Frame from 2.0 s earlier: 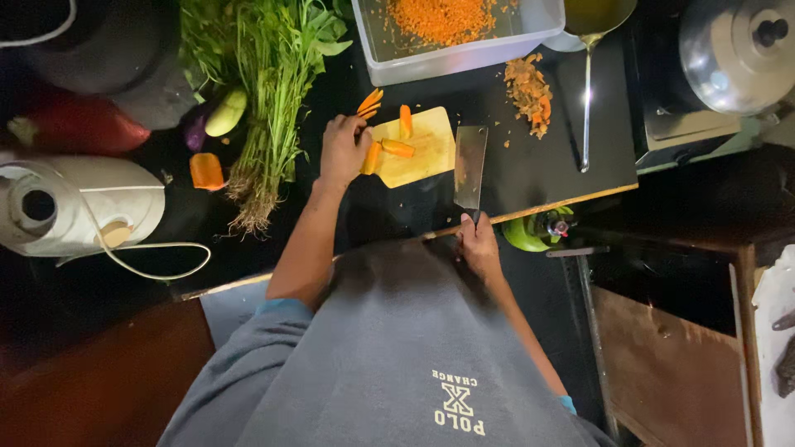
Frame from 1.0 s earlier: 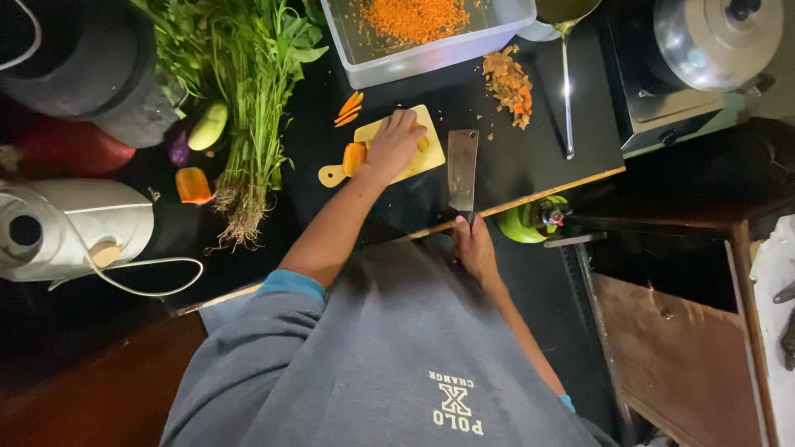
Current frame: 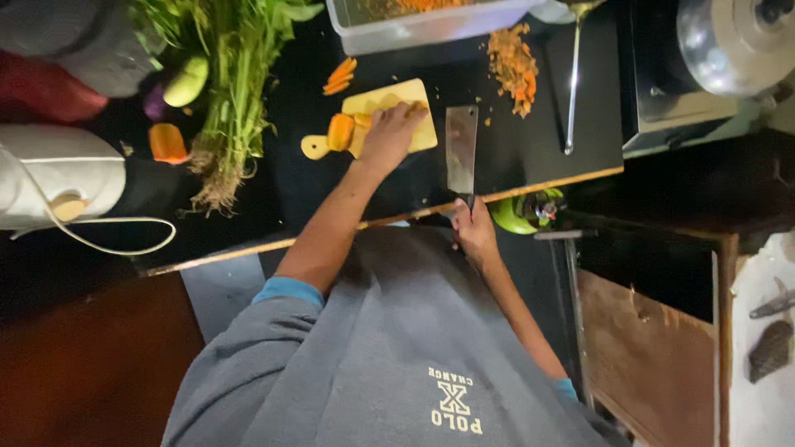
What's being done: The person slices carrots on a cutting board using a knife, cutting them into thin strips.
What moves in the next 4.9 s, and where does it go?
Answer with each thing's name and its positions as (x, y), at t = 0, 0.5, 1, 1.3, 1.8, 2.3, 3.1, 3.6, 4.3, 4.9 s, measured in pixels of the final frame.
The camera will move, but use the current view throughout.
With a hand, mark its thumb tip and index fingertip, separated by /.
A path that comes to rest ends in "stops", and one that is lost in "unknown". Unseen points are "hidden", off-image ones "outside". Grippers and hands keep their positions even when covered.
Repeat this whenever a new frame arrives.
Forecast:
steel cleaver with black handle: (461, 156) (448, 156) (445, 151) (439, 156) (435, 142) (432, 144) (429, 148) (429, 120) (435, 139) (433, 130)
orange carrot slab: (416, 110) (421, 127) stops
left hand: (407, 132)/(420, 112) (422, 143)/(422, 122) (429, 147)/(424, 122) stops
right hand: (458, 202)/(459, 210) (451, 206)/(461, 209) (451, 199)/(462, 196) (445, 201)/(457, 203) (451, 193)/(461, 195) (445, 197)/(457, 199) (440, 196)/(454, 196) (437, 167)/(452, 161) (445, 187)/(458, 190) (442, 175)/(455, 176)

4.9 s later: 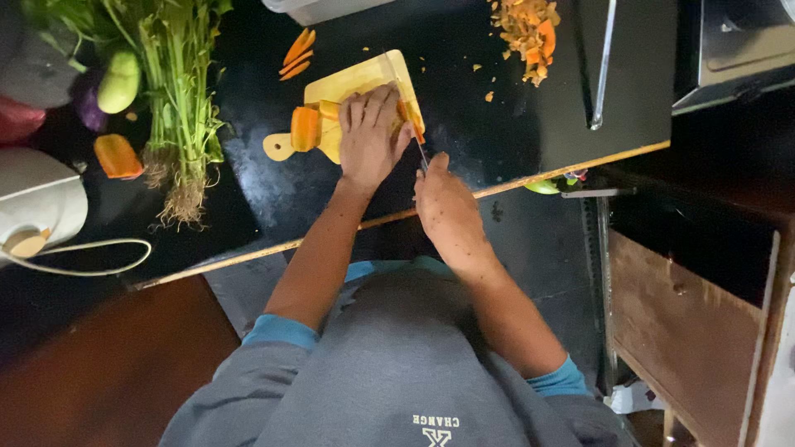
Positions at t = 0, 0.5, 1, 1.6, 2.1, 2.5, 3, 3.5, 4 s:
steel cleaver with black handle: (407, 112) (405, 115) (404, 119) (404, 102) (405, 99) (412, 114) (406, 108) (400, 87) (411, 114)
right hand: (420, 173)/(438, 169) (421, 181)/(439, 179) (421, 185)/(437, 187) (418, 162)/(437, 152) (422, 162)/(442, 158) (427, 180)/(444, 178) (422, 171)/(442, 164) (424, 146)/(442, 139) (434, 175)/(451, 175)

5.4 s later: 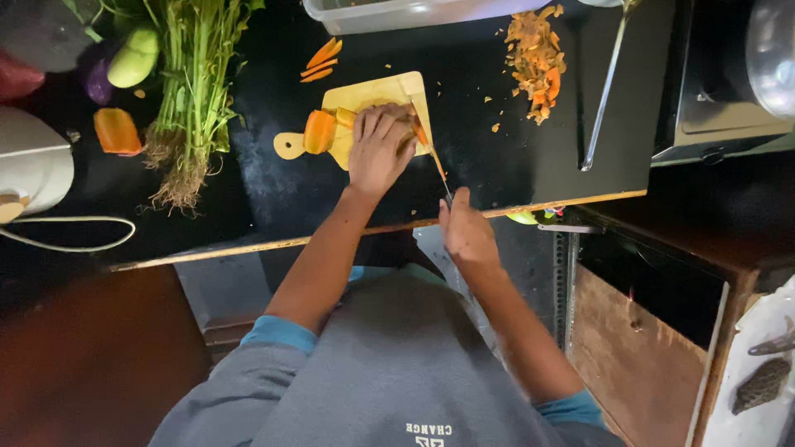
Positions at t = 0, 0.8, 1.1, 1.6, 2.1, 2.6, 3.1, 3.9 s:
steel cleaver with black handle: (426, 139) (416, 126) (411, 111) (423, 134) (417, 136) (399, 114) (417, 94) (327, 52)
bunch of thin carrot strips: hidden (427, 121) (427, 121) (427, 121) (427, 121) (427, 121) (425, 124) (350, 44)
left hand: (413, 143)/(409, 124) (415, 139)/(407, 120) (416, 137)/(408, 122) (411, 135)/(407, 119) (411, 138)/(407, 117) (409, 141)/(403, 124) (420, 142)/(408, 103) (384, 112)/(373, 69)
right hand: (443, 203)/(459, 201) (436, 180)/(452, 179) (439, 164)/(452, 158) (440, 189)/(457, 188) (440, 194)/(455, 193) (426, 173)/(440, 159) (435, 153)/(451, 153) (395, 106)/(403, 81)

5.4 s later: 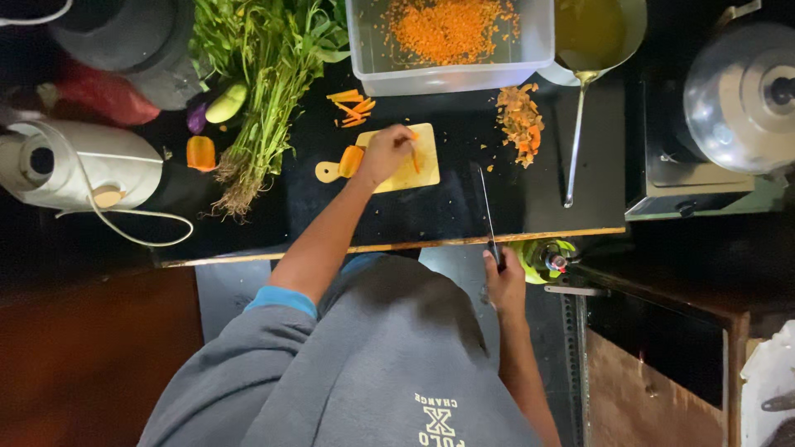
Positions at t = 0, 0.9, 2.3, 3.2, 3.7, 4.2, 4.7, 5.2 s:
steel cleaver with black handle: (487, 211) (427, 178) (420, 176) (438, 151) (485, 183) (460, 179) (440, 186) (448, 183)
left hand: (414, 145)/(411, 140) (412, 174)/(412, 152) (417, 172)/(417, 160) (412, 172)/(415, 154) (418, 162)/(418, 153) (376, 140)/(374, 126) (402, 174)/(410, 161) (408, 178)/(419, 176)
right hand: (486, 254)/(490, 258) (434, 225)/(442, 226) (425, 224)/(437, 226) (440, 204)/(449, 205) (475, 231)/(479, 237) (460, 227)/(466, 234) (446, 232)/(453, 237) (449, 232)/(454, 235)

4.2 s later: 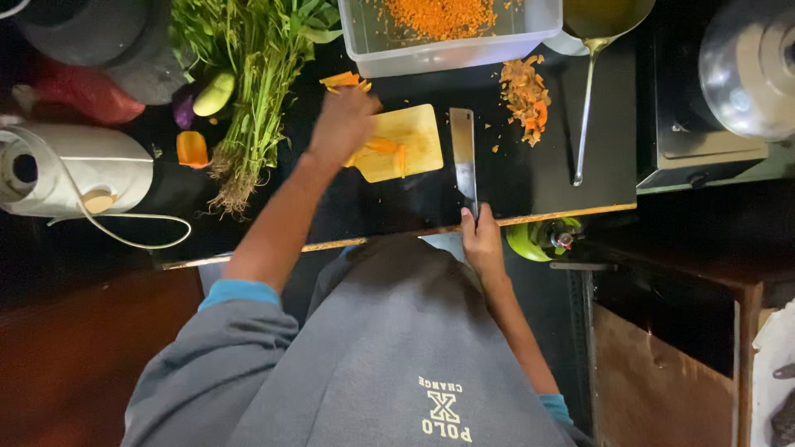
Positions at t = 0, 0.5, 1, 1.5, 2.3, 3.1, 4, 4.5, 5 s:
steel cleaver with black handle: (465, 159) (444, 167) (452, 164) (427, 158) (425, 160) (418, 146) (430, 158) (441, 129) (493, 155)
left hand: (375, 122)/(373, 107) (404, 157)/(411, 142) (410, 161)/(422, 158) (412, 158)/(411, 135) (416, 163)/(415, 135) (416, 164)/(417, 138) (412, 155)/(410, 135) (415, 130)/(422, 132) (403, 127)/(408, 117)
right hand: (466, 209)/(472, 217) (452, 215)/(459, 220) (455, 215)/(460, 217) (434, 207)/(444, 210) (428, 208)/(441, 208) (424, 191)/(436, 193) (441, 211)/(448, 216) (437, 192)/(439, 201) (477, 207)/(474, 218)

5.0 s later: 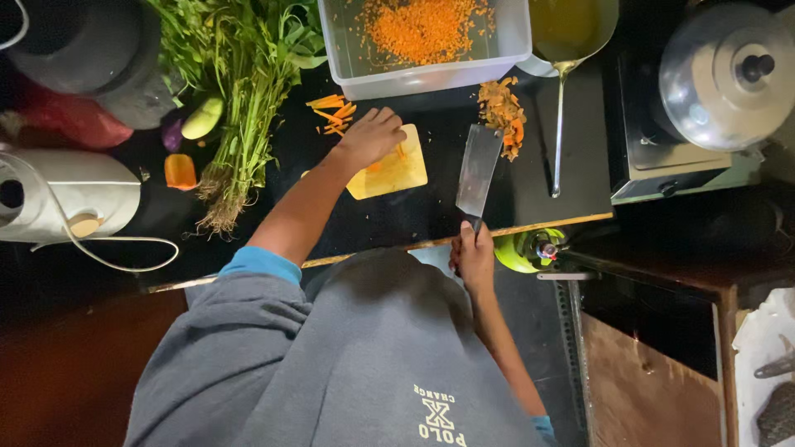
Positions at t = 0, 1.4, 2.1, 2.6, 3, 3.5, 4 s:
steel cleaver with black handle: (478, 174) (454, 190) (437, 208) (417, 191) (404, 176) (403, 172) (402, 170)
yellow-orange carrot slab: hidden (382, 157) (394, 161) (398, 163) (392, 166) stops
left hand: (391, 149)/(396, 140) (371, 154)/(374, 144) (388, 185)/(392, 161) (394, 183)/(393, 159) stops
right hand: (465, 223)/(463, 234) (446, 236)/(448, 250) (440, 252)/(443, 260) (424, 235)/(431, 224) (419, 223)/(430, 207) stops

